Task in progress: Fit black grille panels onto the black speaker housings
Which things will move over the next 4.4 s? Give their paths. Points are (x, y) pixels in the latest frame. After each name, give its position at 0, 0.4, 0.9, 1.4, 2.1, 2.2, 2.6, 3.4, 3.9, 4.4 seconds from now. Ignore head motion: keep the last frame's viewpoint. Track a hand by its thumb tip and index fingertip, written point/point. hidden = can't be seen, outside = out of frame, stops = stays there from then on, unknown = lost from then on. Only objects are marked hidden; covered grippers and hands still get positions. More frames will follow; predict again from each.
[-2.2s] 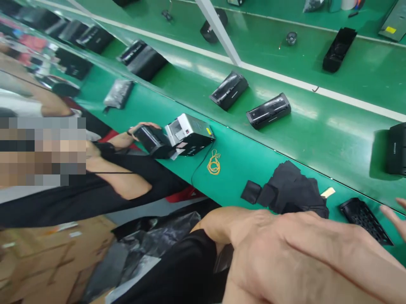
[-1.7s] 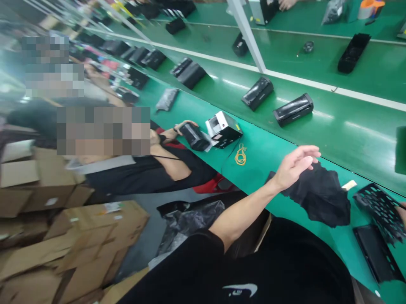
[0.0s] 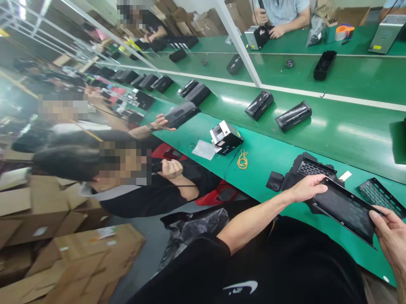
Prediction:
cloth-lined black grille panel: (344, 209) (347, 207) (356, 211) (354, 207) (352, 200) (352, 200) (349, 203) (348, 198) stops
left hand: (332, 191)/(334, 187) (329, 191)/(335, 184) (333, 180)/(339, 181) (333, 181)/(339, 176) (332, 180)/(335, 172) (331, 179)/(335, 172) (323, 185)/(335, 173) (325, 184)/(335, 171) (327, 182)/(336, 170) (323, 181)/(333, 170)
right hand: (368, 212)/(370, 208) (375, 213)/(376, 206) (394, 222)/(394, 207) (391, 212)/(392, 204) (377, 207)/(382, 208) (377, 206)/(382, 207) (385, 214)/(385, 202) (379, 216)/(378, 211) (378, 213)/(374, 208) (379, 211)/(377, 208)

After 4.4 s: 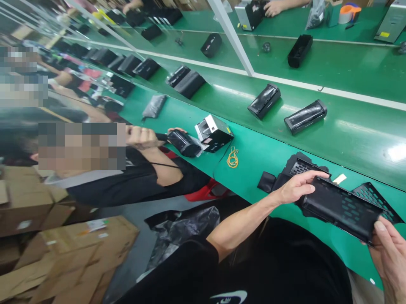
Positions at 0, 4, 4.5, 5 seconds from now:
black speaker housing: hidden (355, 160) (377, 163) (387, 171)
left hand: (317, 191)/(329, 178) (338, 166)/(350, 154) (347, 159)/(360, 145) (362, 164)/(371, 144)

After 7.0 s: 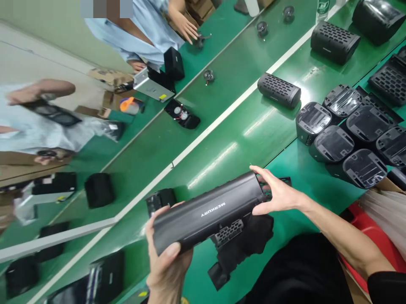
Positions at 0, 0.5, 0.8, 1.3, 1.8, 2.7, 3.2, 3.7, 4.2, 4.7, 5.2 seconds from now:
black speaker housing: (208, 214) (254, 195) (251, 210) (261, 218) (266, 219) (259, 210) (249, 131) hidden hidden hidden hidden
cloth-lined black grille panel: hidden hidden hidden (246, 237) (252, 238) (245, 220) (240, 134) hidden hidden hidden hidden
black fabric sheet: hidden hidden hidden hidden hidden hidden hidden hidden (267, 230) (280, 230) (273, 238)
right hand: (252, 218)/(250, 165) (262, 205)/(265, 169) (262, 220)/(267, 184) (256, 221)/(265, 197) (264, 222)/(272, 207) (260, 229)/(269, 207) (249, 146)/(259, 131) (275, 192)/(285, 185) (272, 233)/(283, 222) (279, 219)/(290, 213) (270, 236)/(279, 229)

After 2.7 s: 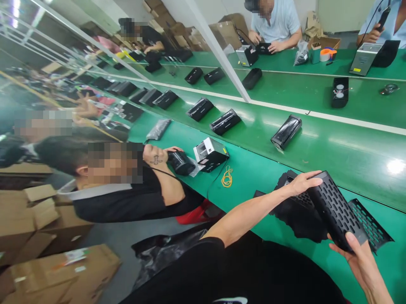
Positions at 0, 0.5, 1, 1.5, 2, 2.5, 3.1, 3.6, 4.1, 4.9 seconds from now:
black speaker housing: (334, 211) (379, 156) hidden hidden hidden hidden outside stops
cloth-lined black grille panel: (339, 209) (383, 154) hidden hidden hidden hidden hidden hidden outside outside
black perforated grille panel: (370, 225) (370, 225) (370, 225) (370, 225) (370, 225) (370, 225) (370, 225) (370, 225) (369, 223) (361, 228)
black fabric sheet: hidden hidden hidden (318, 227) (323, 240) (313, 237) (364, 252) (355, 259) (364, 228) (357, 231)
left hand: (322, 182)/(321, 172) (319, 156)/(316, 149) (283, 174)/(284, 174) (309, 228)/(315, 217) (314, 231)/(311, 232) (322, 230)/(313, 229) (302, 223)/(298, 221) (353, 239)/(352, 234) (358, 217)/(356, 214) (350, 213)/(348, 203)
right hand: (345, 231)/(344, 221) (384, 169)/(396, 169) (356, 218)/(360, 222) (326, 236)/(329, 239) (338, 236)/(339, 241) (317, 234)/(317, 237) (382, 264)/(382, 270) (382, 263)/(372, 252) (380, 237)/(380, 245) (381, 234)/(382, 237)

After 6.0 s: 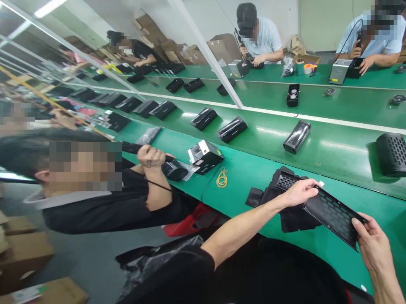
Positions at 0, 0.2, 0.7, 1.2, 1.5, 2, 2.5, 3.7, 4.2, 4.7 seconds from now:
black perforated grille panel: (333, 215) (333, 216) (332, 215) (333, 213) (333, 213) (334, 210) (327, 206) (321, 195) stops
black fabric sheet: (332, 217) (332, 218) (331, 217) (332, 215) (332, 215) (333, 213) (327, 209) (322, 198) stops
left hand: (319, 193)/(323, 192) (315, 197)/(322, 192) (324, 196)/(321, 190) (324, 195)/(321, 191) (327, 196)/(322, 192) (318, 191)/(318, 189) (312, 187)/(316, 185) (305, 179)/(306, 178) unknown
right hand: (352, 217)/(355, 215) (351, 217)/(355, 215) (352, 212)/(354, 213) (346, 209)/(351, 212) (349, 211)/(352, 213) (354, 219)/(356, 217) (349, 221)/(350, 218) (340, 207)/(343, 217) (340, 205)/(343, 216) (336, 203)/(342, 213)

